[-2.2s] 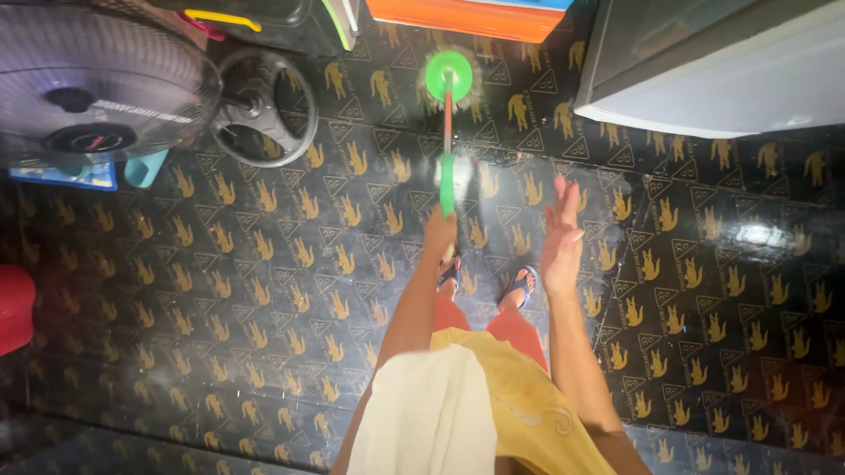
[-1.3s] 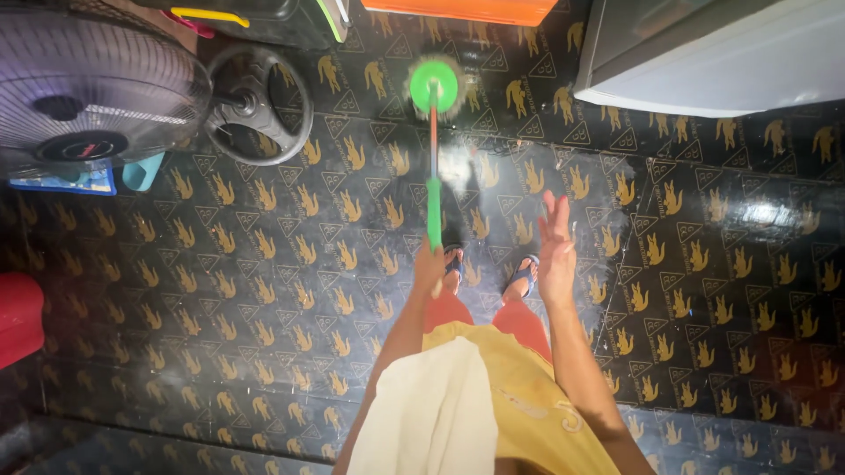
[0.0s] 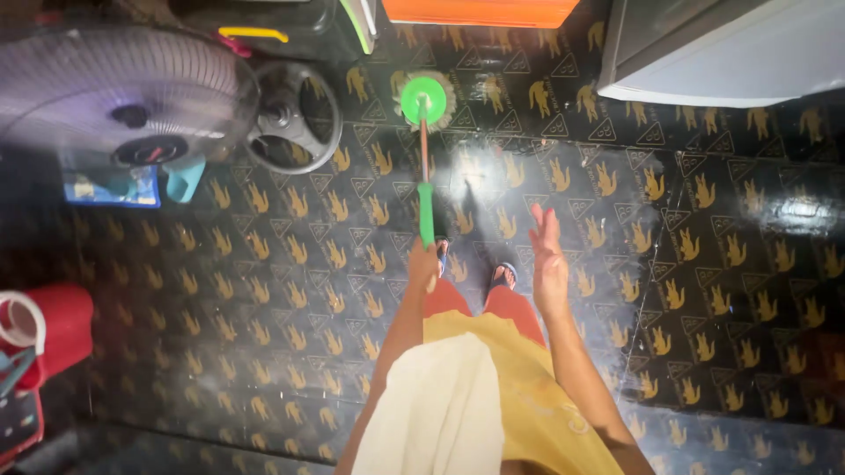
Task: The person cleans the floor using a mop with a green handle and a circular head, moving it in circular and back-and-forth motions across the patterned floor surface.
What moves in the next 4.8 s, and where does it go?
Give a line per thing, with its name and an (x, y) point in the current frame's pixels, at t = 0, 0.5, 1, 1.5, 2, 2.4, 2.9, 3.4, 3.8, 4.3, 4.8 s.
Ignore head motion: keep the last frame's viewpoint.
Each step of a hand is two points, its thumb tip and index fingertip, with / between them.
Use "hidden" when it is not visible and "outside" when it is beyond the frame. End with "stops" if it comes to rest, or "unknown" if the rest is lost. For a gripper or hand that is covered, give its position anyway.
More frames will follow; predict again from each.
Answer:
green-handled spin mop: (425, 161) (420, 120) (425, 193) (420, 132) (426, 167) (436, 173) (455, 151) (463, 200) (436, 190) (418, 182) (435, 176)
left hand: (431, 242)/(425, 234) (426, 196)/(414, 187) (423, 295)/(410, 279) (415, 207)/(408, 200) (411, 253)/(399, 236) (420, 254)/(407, 236) (445, 226)/(436, 217) (448, 296)/(436, 269) (442, 288)/(430, 260) (424, 265)/(416, 251) (426, 255)/(417, 240)
right hand: (556, 257)/(552, 207) (553, 262)/(551, 212) (548, 261)/(548, 212) (551, 279)/(554, 228) (564, 277)/(567, 228) (561, 286)/(564, 239) (562, 282)/(564, 235) (552, 279)/(558, 234) (504, 280)/(499, 215) (363, 447)/(295, 422) (499, 265)/(508, 208)

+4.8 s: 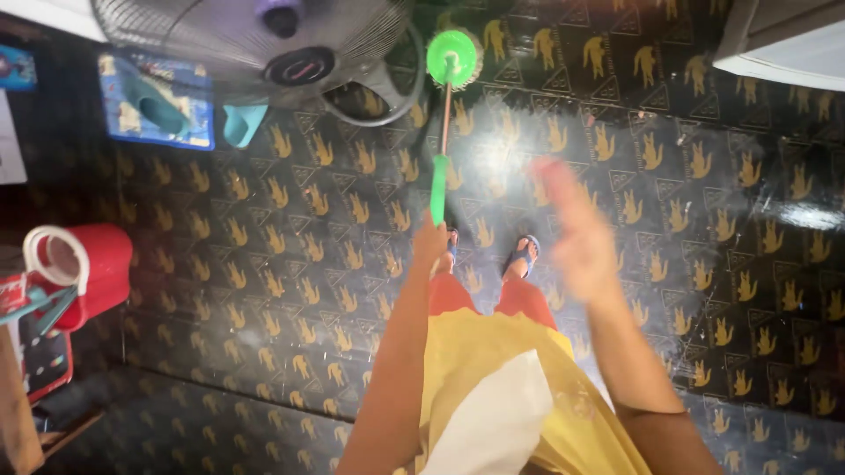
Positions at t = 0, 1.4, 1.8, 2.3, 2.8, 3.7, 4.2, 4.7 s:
green-handled spin mop: (444, 136) (453, 168) (393, 170) (318, 119) (296, 20) outside (366, 10) outside
left hand: (442, 223)/(432, 208) (441, 262)/(438, 248) (384, 270)/(367, 239) (247, 229)/(255, 190) (189, 128)/(202, 81) (287, 30)/outside (247, 93)/(245, 56) (312, 7)/outside
right hand: (549, 240)/(550, 170) (617, 294)/(614, 217) (566, 297)/(571, 208) (509, 215)/(520, 111) (499, 134)/(526, 38) (463, 200)/(514, 128) (456, 192)/(516, 146) (464, 163)/(520, 123)

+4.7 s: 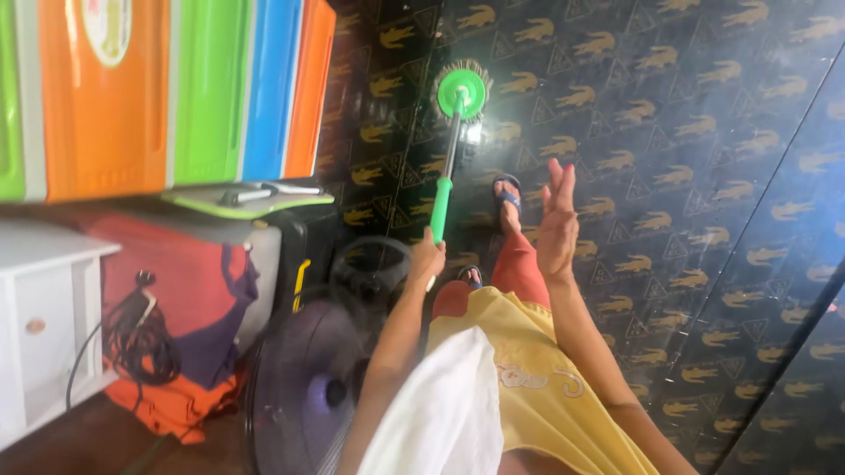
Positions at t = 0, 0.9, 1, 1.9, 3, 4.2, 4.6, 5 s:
green-handled spin mop: (450, 158) (472, 15) (465, 16) (416, 193) (442, 65) outside (448, 4) outside
left hand: (442, 241)/(426, 225) (466, 87)/(452, 80) (460, 90)/(446, 82) (401, 286)/(385, 269) (434, 145)/(416, 132) (444, 74)/(433, 71) (458, 99)/(439, 93) (456, 37)/(436, 30)
right hand: (574, 217)/(570, 166) (572, 128)/(572, 95) (574, 127)/(571, 93) (557, 127)/(556, 92) (580, 132)/(579, 99) (564, 11)/outside outside outside

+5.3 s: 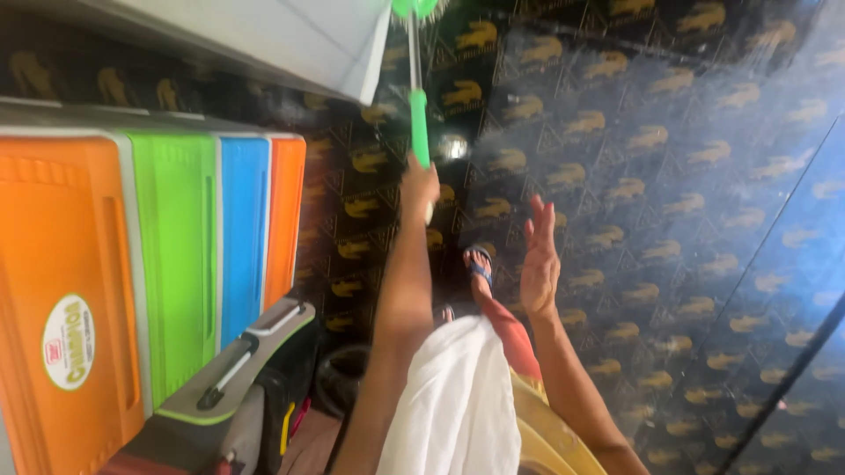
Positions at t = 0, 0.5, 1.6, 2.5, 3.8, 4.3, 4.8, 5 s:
green-handled spin mop: (417, 87) (454, 210) (478, 210) (489, 233) (512, 157) (489, 240) (504, 179) (491, 206)
left hand: (432, 165)/(410, 153) (459, 328)/(438, 295) (466, 304)/(448, 280) (475, 321)/(461, 304) (507, 231)/(493, 218) (481, 334)/(462, 313) (489, 259)/(476, 245) (475, 294)/(464, 284)
right hand: (545, 256)/(551, 204) (548, 268)/(551, 220) (557, 320)/(564, 269) (595, 365)/(602, 315) (601, 353)/(603, 303) (599, 353)/(599, 298) (598, 358)/(601, 306) (596, 365)/(598, 310)

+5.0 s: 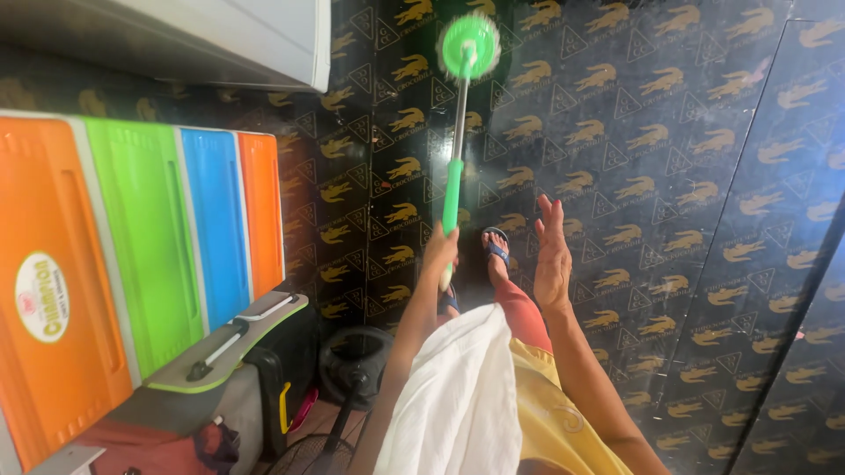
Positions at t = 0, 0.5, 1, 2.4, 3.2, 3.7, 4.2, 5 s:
green-handled spin mop: (458, 141) (438, 222) (417, 117) (449, 333) (456, 340) (454, 304) (472, 312) (502, 218)
left hand: (457, 230)/(447, 225) (444, 317)/(433, 305) (430, 191)/(411, 183) (455, 425)/(435, 407) (461, 434)/(439, 409) (457, 386)/(441, 364) (480, 374)/(473, 375) (510, 284)/(499, 281)
right hand: (557, 248)/(558, 202) (537, 264)/(539, 217) (543, 242)/(543, 198) outside/(617, 398) outside/(648, 426) outside/(671, 434) outside/(612, 413) (664, 353)/(665, 290)

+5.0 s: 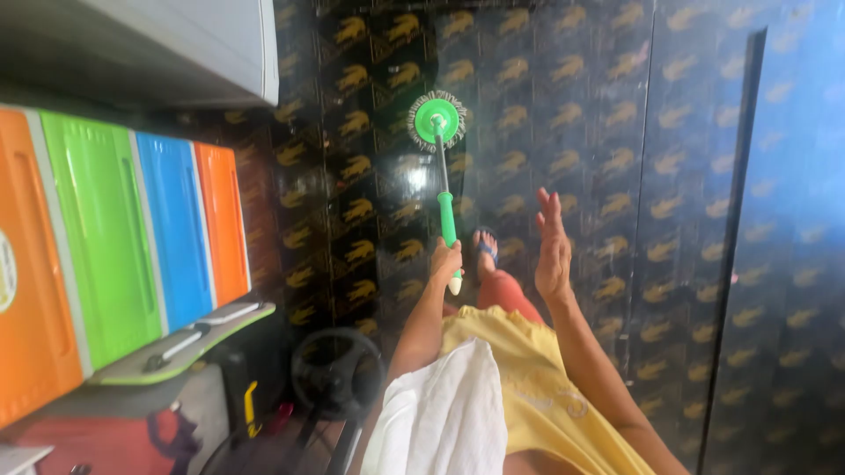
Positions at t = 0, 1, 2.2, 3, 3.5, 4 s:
green-handled spin mop: (444, 182) (444, 146) (442, 163) (455, 247) (463, 216) (466, 237)
left hand: (459, 239)/(450, 241) (460, 212)/(443, 208) (452, 235)/(435, 224) (465, 316)/(451, 304) (474, 279)/(462, 269) (481, 293)/(468, 286)
right hand: (557, 237)/(557, 193) (556, 179)/(550, 150) (562, 217)/(558, 179) (566, 287)/(554, 237) (579, 276)/(573, 228) (593, 261)/(582, 215)

